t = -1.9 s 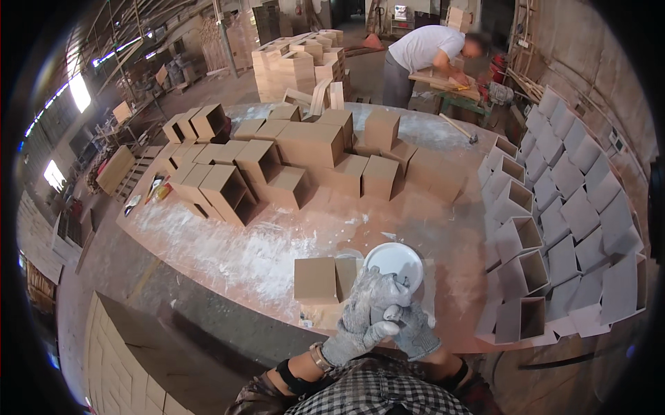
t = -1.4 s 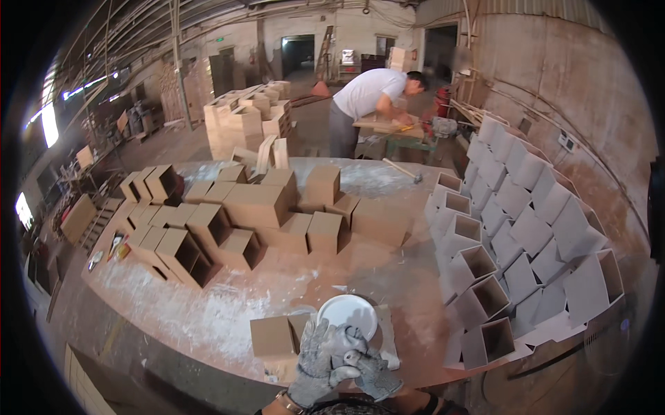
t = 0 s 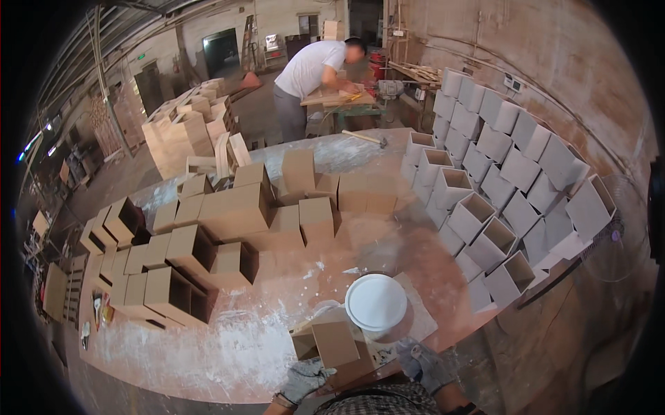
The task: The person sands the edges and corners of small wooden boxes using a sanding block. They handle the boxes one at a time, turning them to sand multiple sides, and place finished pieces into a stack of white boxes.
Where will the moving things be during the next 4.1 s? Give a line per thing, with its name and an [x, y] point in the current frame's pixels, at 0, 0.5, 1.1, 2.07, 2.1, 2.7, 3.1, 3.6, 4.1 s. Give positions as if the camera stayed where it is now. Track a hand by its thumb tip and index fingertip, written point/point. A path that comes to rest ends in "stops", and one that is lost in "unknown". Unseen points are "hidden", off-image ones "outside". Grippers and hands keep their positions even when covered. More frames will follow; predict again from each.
left hand: [333, 372]/[331, 363] [343, 370]/[342, 362] [345, 366]/[344, 360] [327, 371]/[333, 360] [329, 370]/[334, 359] [327, 369]/[332, 359] [337, 367]/[335, 359] [345, 367]/[340, 361] [345, 369]/[339, 363]
right hand: [413, 349]/[402, 345] [407, 337]/[399, 334] [411, 325]/[405, 319] [417, 324]/[408, 323] [417, 325]/[409, 323] [420, 328]/[414, 320] [422, 328]/[416, 321] [398, 310]/[394, 308] [405, 305]/[401, 300]

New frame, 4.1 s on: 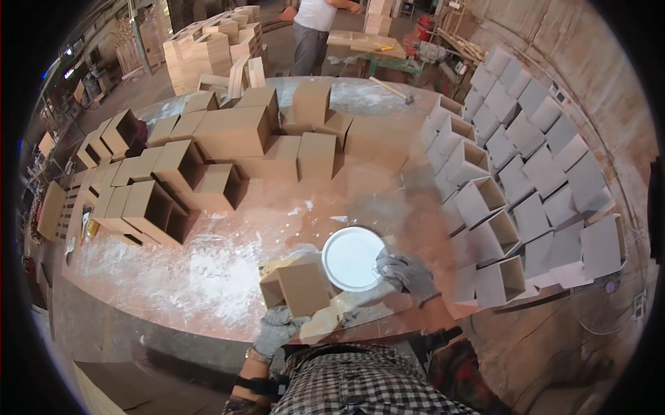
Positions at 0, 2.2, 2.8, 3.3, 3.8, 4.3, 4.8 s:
left hand: [307, 321]/[304, 313] [300, 334]/[305, 317] [301, 333]/[307, 316] [303, 331]/[310, 316] [305, 330]/[311, 319] [312, 326]/[312, 318] [281, 311]/[291, 303]
right hand: [388, 271]/[386, 265] [369, 288]/[363, 275] [376, 280]/[367, 268] [382, 284]/[371, 274] [380, 284]/[371, 274] [377, 292]/[368, 281] [372, 291]/[369, 269]

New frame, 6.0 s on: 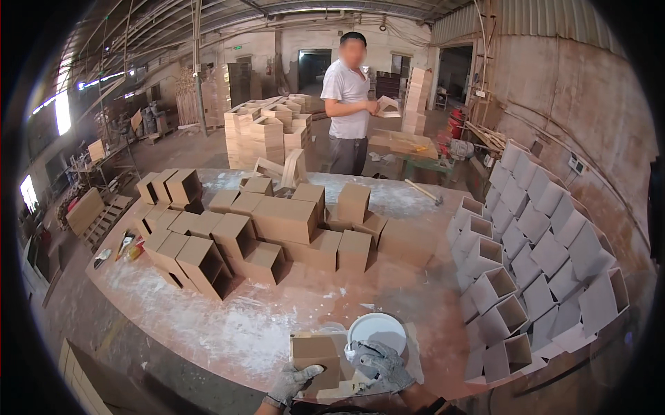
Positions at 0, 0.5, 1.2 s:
small brown wooden box: [317, 360] [325, 363] [328, 368]
left hand: [317, 367]/[317, 360] [326, 392]/[327, 382] [326, 393]/[328, 387]
right hand: [363, 365]/[358, 352] [387, 349]/[369, 343] [371, 378]/[361, 366]

